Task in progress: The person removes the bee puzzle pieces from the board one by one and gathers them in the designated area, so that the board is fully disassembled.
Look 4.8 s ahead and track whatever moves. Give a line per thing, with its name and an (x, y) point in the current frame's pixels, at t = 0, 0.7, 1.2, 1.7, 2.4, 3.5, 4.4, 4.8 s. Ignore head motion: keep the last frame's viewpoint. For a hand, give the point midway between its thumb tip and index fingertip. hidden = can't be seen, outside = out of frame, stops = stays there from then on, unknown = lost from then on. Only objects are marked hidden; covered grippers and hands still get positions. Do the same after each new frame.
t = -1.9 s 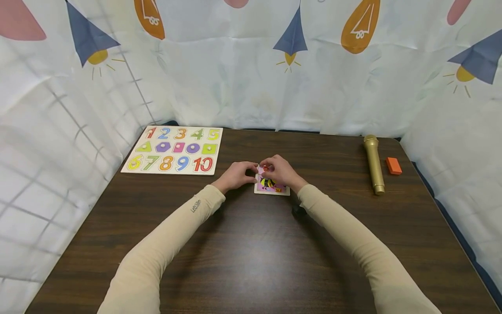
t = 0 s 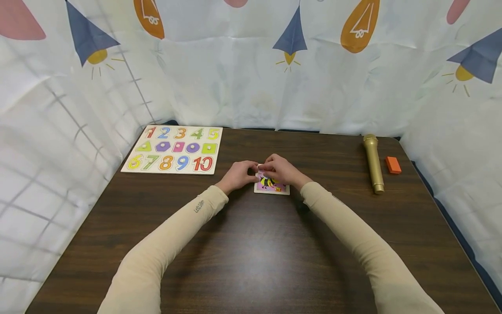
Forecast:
pink jigsaw corner piece with red patch: (260, 167) (261, 167) (274, 158) (301, 156) (304, 157) hidden (304, 156) (304, 156)
right hand: (253, 172) (254, 170) (268, 158) (296, 156) (299, 156) (290, 155) (260, 171) (259, 172)

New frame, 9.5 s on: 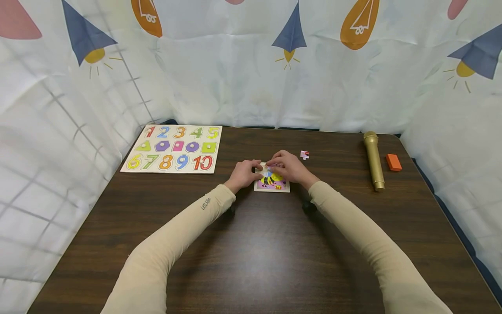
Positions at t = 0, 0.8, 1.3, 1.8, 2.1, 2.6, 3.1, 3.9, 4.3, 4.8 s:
pink jigsaw edge piece with red tab: (271, 166) (305, 155) (318, 156) stops
right hand: (262, 168) (299, 155) (313, 156) (313, 157) (312, 157) (312, 157) (312, 157) (312, 157) (311, 154) (290, 161)

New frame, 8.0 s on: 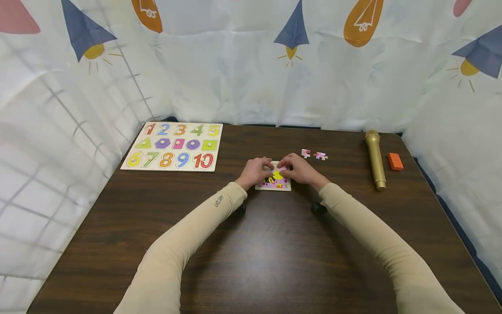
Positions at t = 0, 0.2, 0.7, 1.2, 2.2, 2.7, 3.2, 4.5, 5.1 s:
pink jigsaw corner piece: (282, 167) (282, 168) (282, 168) (283, 167) (283, 166) (288, 163) (320, 151) (335, 155) (335, 156)
right hand: (273, 171) (273, 171) (273, 171) (274, 170) (273, 170) (279, 166) (312, 152) (329, 159) (328, 160)

